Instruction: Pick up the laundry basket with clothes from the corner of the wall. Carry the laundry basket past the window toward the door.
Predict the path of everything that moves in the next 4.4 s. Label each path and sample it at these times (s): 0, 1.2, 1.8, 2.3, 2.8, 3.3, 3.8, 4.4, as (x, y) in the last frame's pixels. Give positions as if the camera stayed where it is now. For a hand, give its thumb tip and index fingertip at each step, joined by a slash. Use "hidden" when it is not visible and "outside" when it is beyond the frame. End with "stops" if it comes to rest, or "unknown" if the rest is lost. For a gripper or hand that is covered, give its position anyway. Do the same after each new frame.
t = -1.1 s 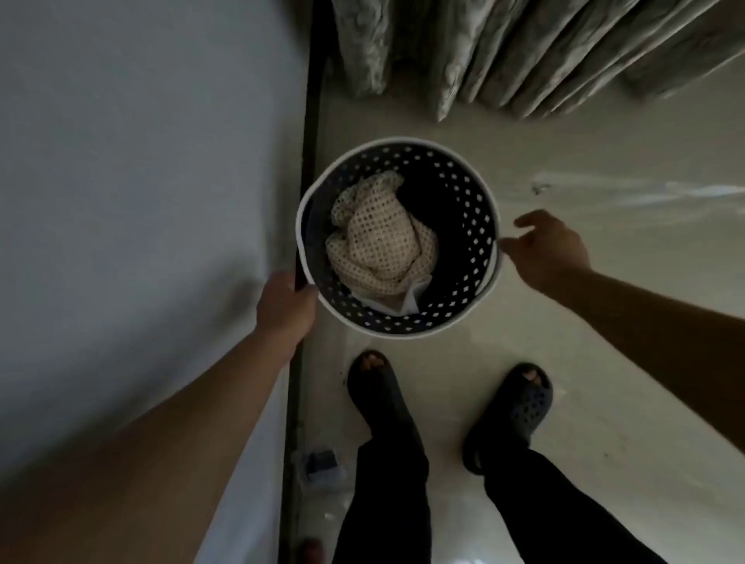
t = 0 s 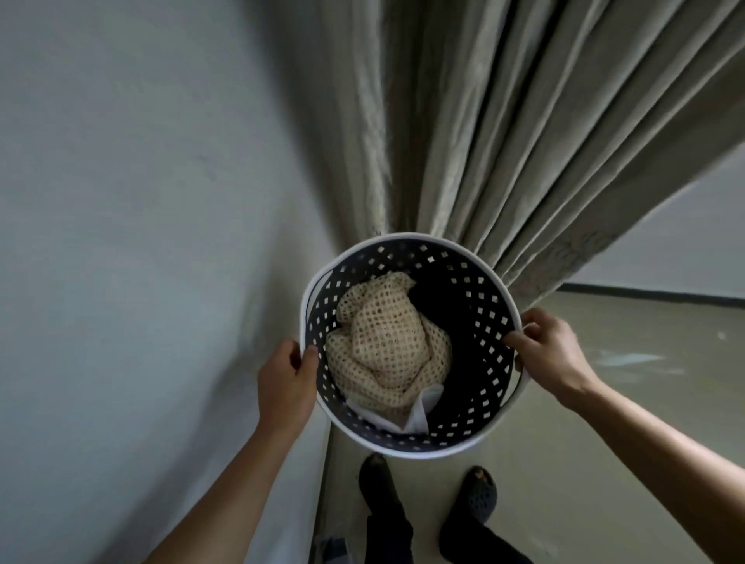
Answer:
purple perforated laundry basket with clothes: (411, 345) outside outside hidden hidden hidden hidden hidden
left hand: (311, 345)/(302, 368) outside outside unknown
right hand: (509, 337)/(511, 335) outside unknown

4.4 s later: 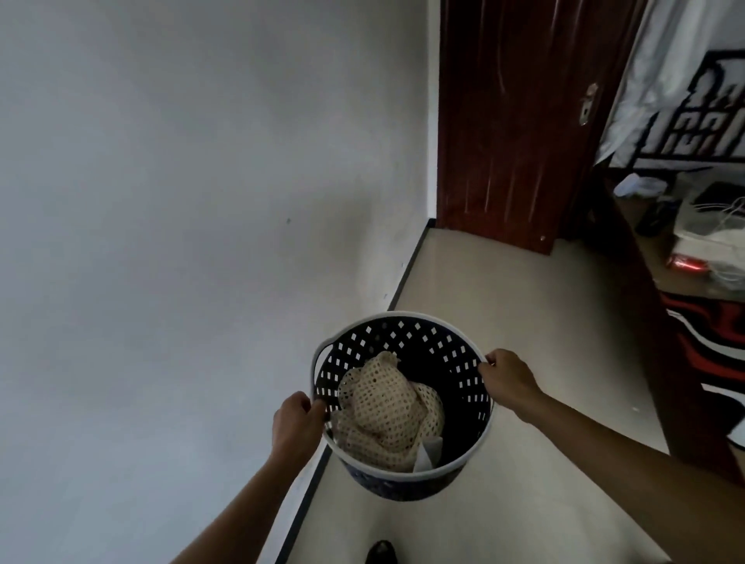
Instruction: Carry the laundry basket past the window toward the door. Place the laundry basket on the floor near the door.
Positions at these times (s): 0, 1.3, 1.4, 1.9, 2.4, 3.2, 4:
purple perforated laundry basket with clothes: (403, 400) (465, 186) (467, 176) (483, 149) (478, 139) (455, 168) (445, 229)
left hand: (318, 404)/(317, 419) (428, 184)/(426, 183) (432, 175)/(430, 174) (453, 151)/(450, 148) (454, 145)/(452, 145) (440, 174)/(442, 179) (441, 236)/(442, 239)
right hand: (483, 364)/(485, 374) (505, 179)/(503, 182) (506, 171)/(505, 172) (516, 145)/(514, 145) (500, 131)/(501, 134) (468, 161)/(469, 163) (456, 221)/(455, 223)

